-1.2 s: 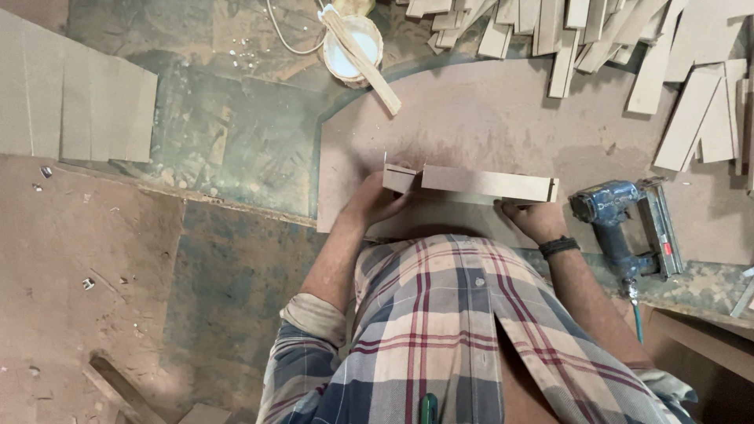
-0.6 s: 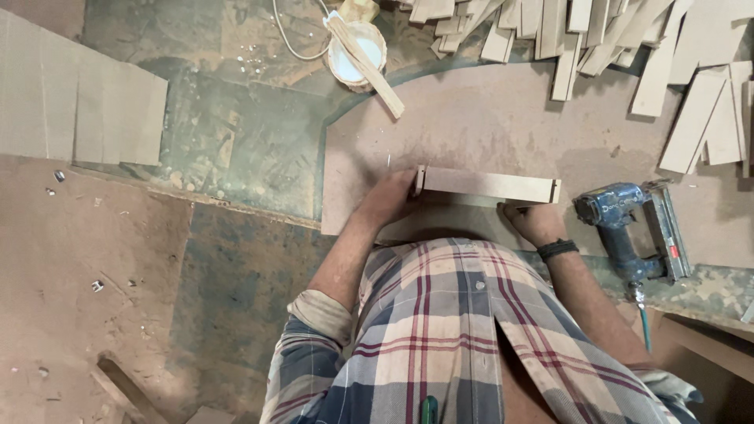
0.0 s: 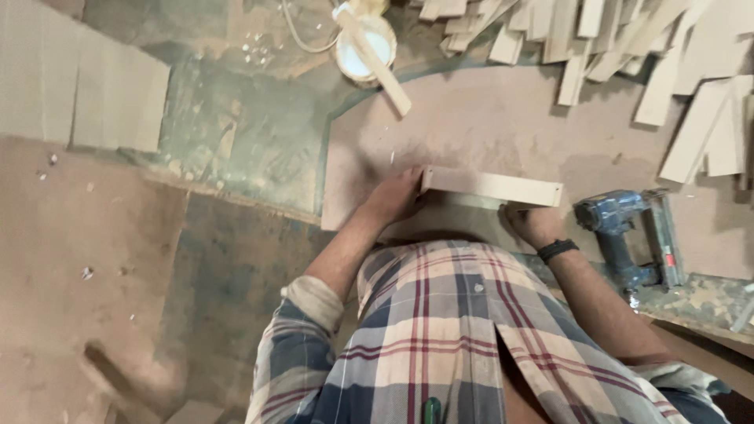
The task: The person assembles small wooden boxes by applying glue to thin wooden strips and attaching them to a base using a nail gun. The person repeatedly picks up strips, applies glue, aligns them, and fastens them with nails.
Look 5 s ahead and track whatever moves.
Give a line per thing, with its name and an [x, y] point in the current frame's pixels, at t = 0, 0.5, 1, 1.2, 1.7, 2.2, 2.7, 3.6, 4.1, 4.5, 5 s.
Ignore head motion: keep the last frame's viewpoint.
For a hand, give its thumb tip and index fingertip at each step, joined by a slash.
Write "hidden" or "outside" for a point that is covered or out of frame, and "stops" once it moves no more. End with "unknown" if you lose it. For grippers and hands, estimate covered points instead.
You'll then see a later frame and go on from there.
shallow wooden box: [490, 191] [489, 194] [486, 198] [486, 200] [489, 196] [524, 174] [518, 138] [523, 141] [520, 138] [521, 139] [506, 134]
blue nail gun: [629, 233] [629, 233] [629, 233] [629, 233] [629, 233] [629, 233] [629, 233] [629, 233] [629, 233] [629, 233] [615, 225]
left hand: [422, 199]/[421, 171] [415, 198]/[422, 167] [418, 206]/[421, 173] [418, 209]/[420, 176] [420, 197]/[427, 169] [456, 185]/[468, 166] [471, 188]/[476, 172] [495, 211]/[498, 205] [499, 215]/[504, 207] [489, 210]/[501, 202] [480, 208]/[487, 201]
right hand: [502, 206]/[512, 207] [518, 212]/[519, 182] [506, 213]/[511, 189] [502, 217]/[511, 190] [509, 214]/[509, 192] [544, 253]/[555, 231] [516, 202]/[548, 210] [517, 239]/[537, 204] [523, 213]/[527, 211] [560, 215]/[573, 205] [581, 231]/[629, 207]

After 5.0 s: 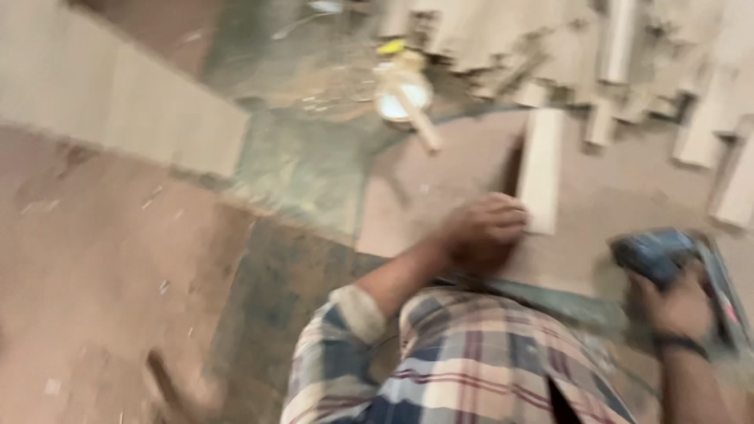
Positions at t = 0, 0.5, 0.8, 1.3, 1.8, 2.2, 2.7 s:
shallow wooden box: [536, 171] [541, 175] [563, 178] stops
blue nail gun: [674, 273] [666, 308] [660, 333] [650, 314] [645, 312] [647, 314] [650, 320]
left hand: [512, 240]/[520, 234] [527, 239]/[530, 234] [544, 240]/[542, 242] [552, 255]/[562, 234] [554, 257]/[565, 232] stops

